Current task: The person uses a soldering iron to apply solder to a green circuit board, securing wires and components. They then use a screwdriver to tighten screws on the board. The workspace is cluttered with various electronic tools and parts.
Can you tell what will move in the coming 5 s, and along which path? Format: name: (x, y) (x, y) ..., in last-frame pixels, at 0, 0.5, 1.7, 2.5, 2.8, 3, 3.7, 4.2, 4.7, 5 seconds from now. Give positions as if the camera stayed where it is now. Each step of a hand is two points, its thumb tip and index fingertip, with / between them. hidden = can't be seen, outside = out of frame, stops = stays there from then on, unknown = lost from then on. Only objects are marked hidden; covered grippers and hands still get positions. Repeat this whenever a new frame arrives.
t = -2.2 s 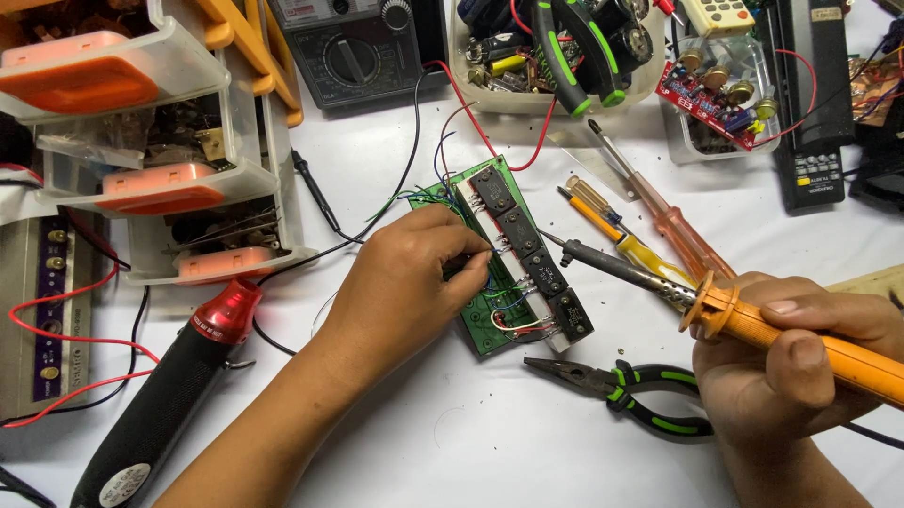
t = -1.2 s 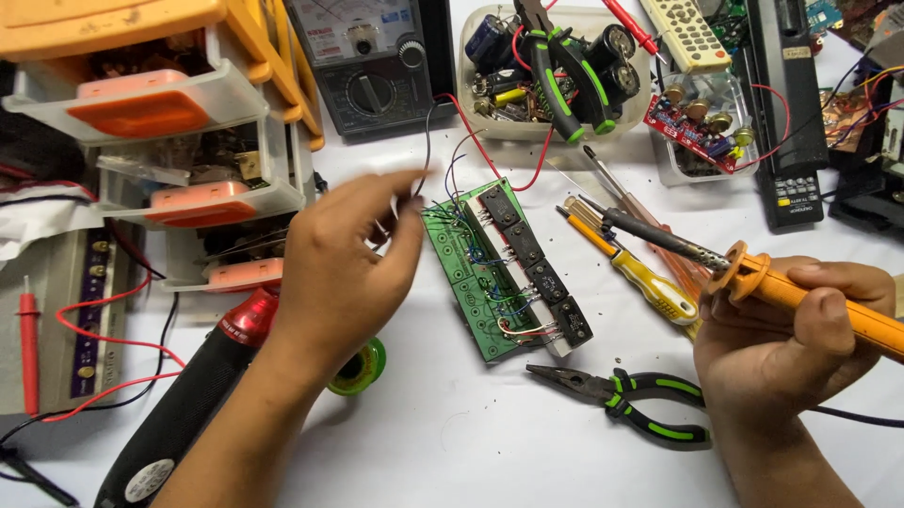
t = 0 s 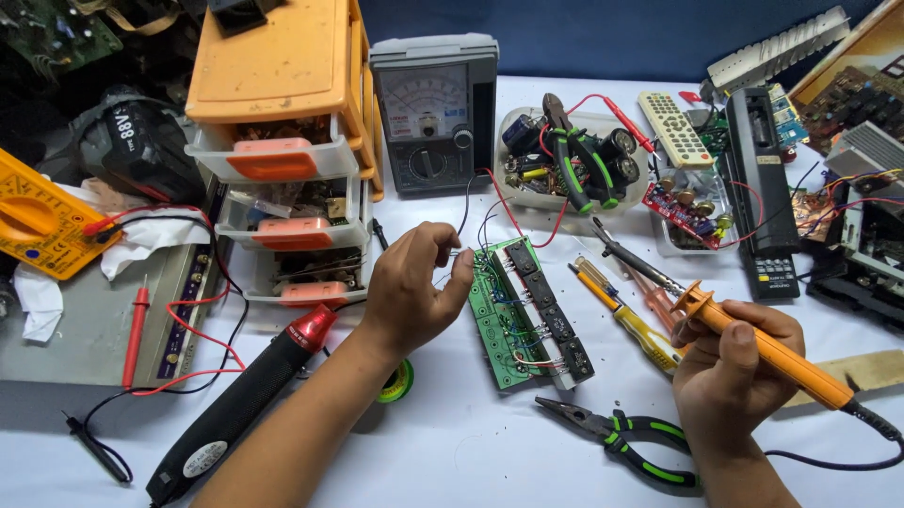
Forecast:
orange soldering iron: (720, 320) (721, 320) (728, 321) (709, 337) (696, 352) (686, 358) (687, 359) (679, 373) (672, 374) (663, 375)
left hand: (465, 256)/(452, 253) (458, 266)/(456, 245) (510, 269)/(507, 267) (509, 295)/(509, 293) (508, 296)/(513, 291) (512, 294)/(514, 289) (506, 282)/(510, 274) (514, 291)/(513, 286) (511, 290)/(508, 288) (504, 290)/(501, 296)
right hand: (736, 324)/(735, 308) (738, 322)/(734, 309) (747, 327)/(741, 310) (728, 342)/(724, 326) (719, 364)/(714, 349) (708, 373)/(706, 358) (707, 371)/(704, 356) (699, 387)/(692, 369) (694, 388)/(687, 372) (679, 388)/(673, 374)

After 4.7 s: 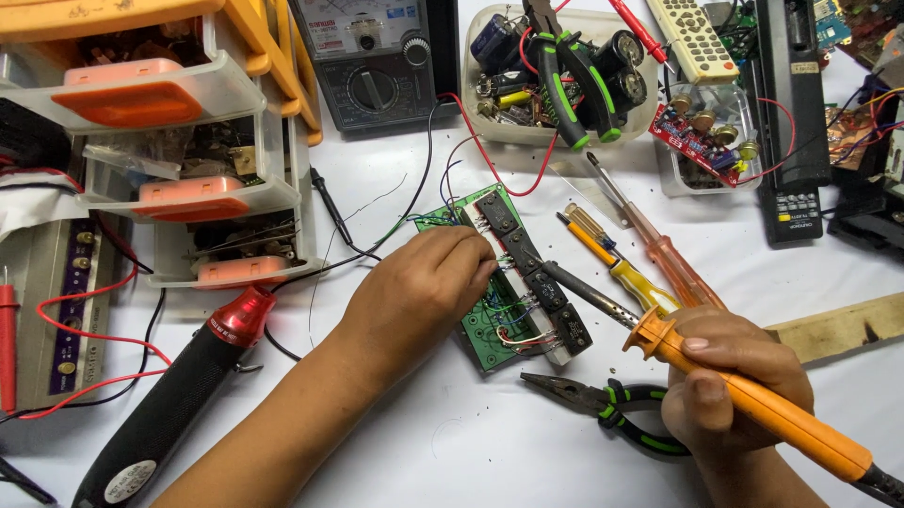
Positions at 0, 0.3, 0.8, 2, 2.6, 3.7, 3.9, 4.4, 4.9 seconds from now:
orange soldering iron: (682, 351) (673, 354) (653, 352) stops
left hand: (487, 258)/(482, 257) (478, 258)/(474, 267) stops
right hand: (711, 371)/(700, 348) (693, 373)/(684, 352) (672, 373)/(665, 347) (670, 367)/(664, 345) (670, 368)/(662, 342) (669, 367)/(663, 345) stops

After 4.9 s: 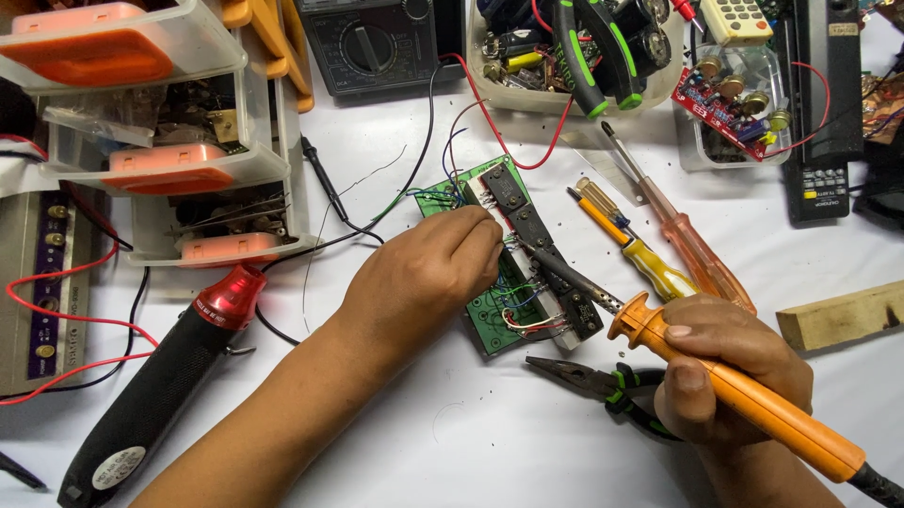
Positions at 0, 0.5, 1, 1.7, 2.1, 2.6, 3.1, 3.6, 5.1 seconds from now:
orange soldering iron: (667, 340) (665, 339) (672, 338) (664, 338) (664, 339) (669, 341) (699, 346) (735, 338) (770, 304)
left hand: (477, 232)/(475, 252) (474, 235)/(472, 255) (471, 233)/(471, 254) (476, 231)/(471, 257) (473, 232)/(471, 257) (473, 233)/(468, 258) (472, 234)/(467, 262) (473, 236)/(471, 258) (394, 203)/(412, 183)
right hand: (690, 359)/(684, 335) (686, 359)/(680, 331) (695, 359)/(689, 335) (688, 356)/(679, 331) (686, 356)/(677, 331) (691, 360)/(685, 335) (725, 369)/(718, 339) (766, 362)/(761, 336) (812, 307)/(800, 291)

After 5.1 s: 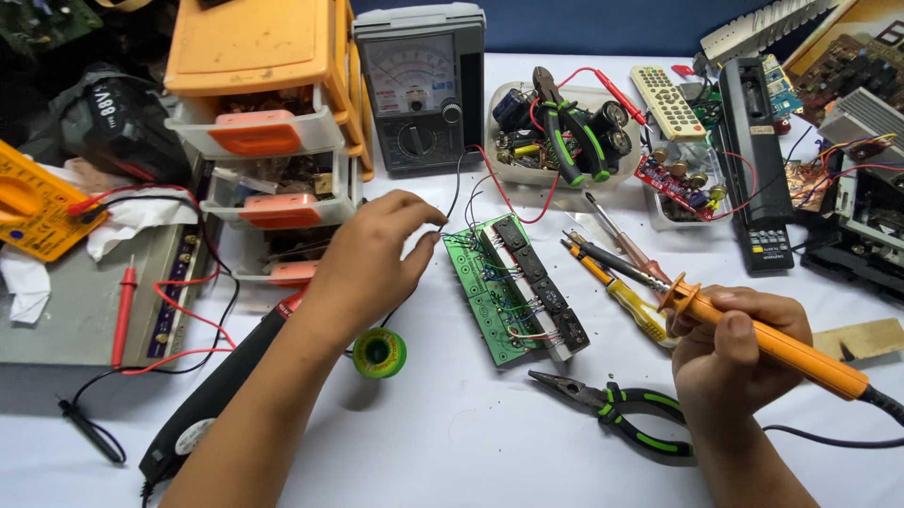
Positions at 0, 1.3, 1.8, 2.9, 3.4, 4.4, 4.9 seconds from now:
orange soldering iron: (709, 315) (689, 314) (684, 311) (675, 322) (685, 333) (665, 343) (666, 344)
left hand: (431, 235)/(444, 222) (504, 253)/(502, 247) (504, 255)/(498, 248) (493, 270)/(499, 266) (492, 265)/(491, 264) (491, 257)/(483, 263) (506, 261)/(498, 260)
right hand: (735, 313)/(731, 305) (714, 316)/(709, 307) (707, 314)/(705, 306) (696, 326)/(687, 317) (704, 340)/(696, 328) (685, 355)/(683, 341) (682, 355)/(684, 340)

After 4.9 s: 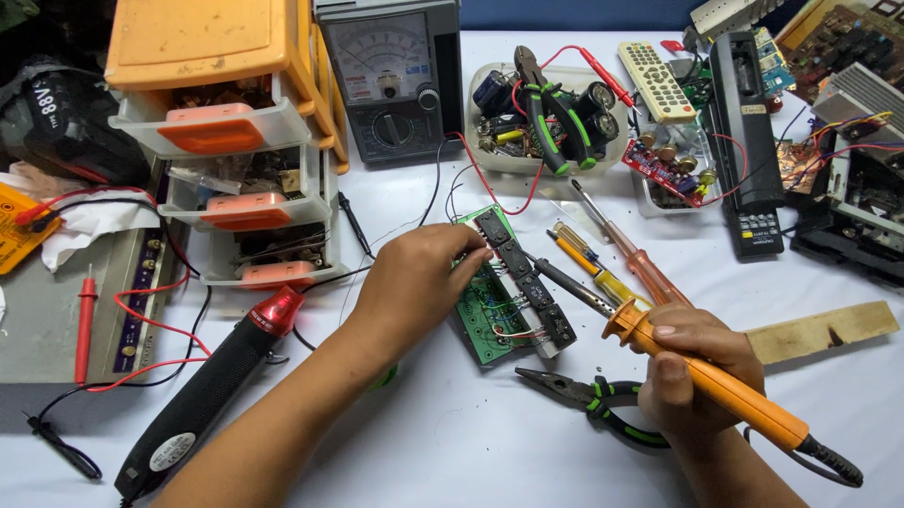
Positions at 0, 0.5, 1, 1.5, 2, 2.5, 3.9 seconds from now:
orange soldering iron: (654, 340) (653, 340) (635, 340) (621, 341) stops
left hand: (488, 256)/(480, 255) (477, 270)/(467, 273) (474, 268)/(466, 268) (476, 268)/(468, 273) (476, 267)/(468, 274) (474, 266)/(466, 275) (467, 264)/(458, 280)
right hand: (671, 353)/(673, 336) (668, 351)/(668, 335) (649, 352)/(649, 336) (632, 353)/(632, 337) stops

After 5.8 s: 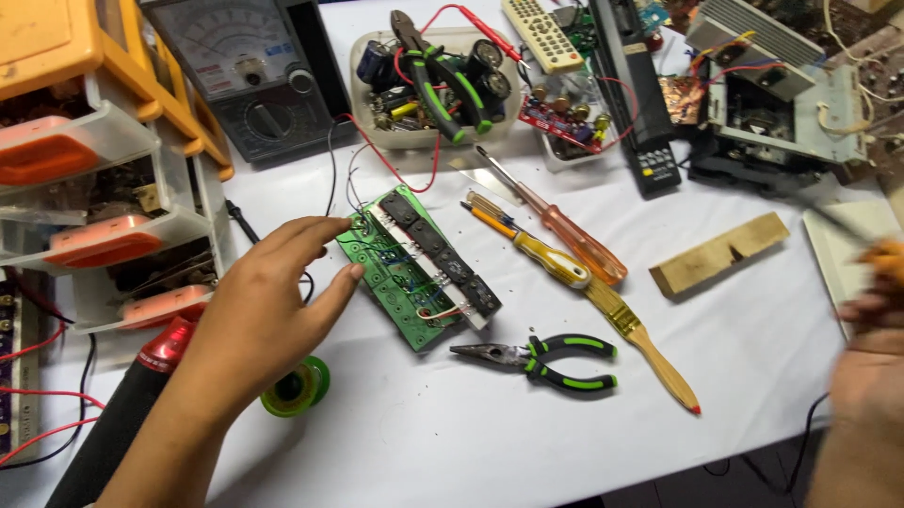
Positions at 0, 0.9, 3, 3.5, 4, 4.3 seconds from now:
orange soldering iron: (887, 260) (780, 290) hidden (773, 311) stops
left hand: (356, 271)/(350, 223) (345, 282)/(339, 232) (337, 300)/(337, 265) (334, 325)/(335, 276) (338, 358)/(317, 319) (338, 388)/(321, 338)
right hand: outside/(887, 265) (842, 322)/(782, 312) unknown

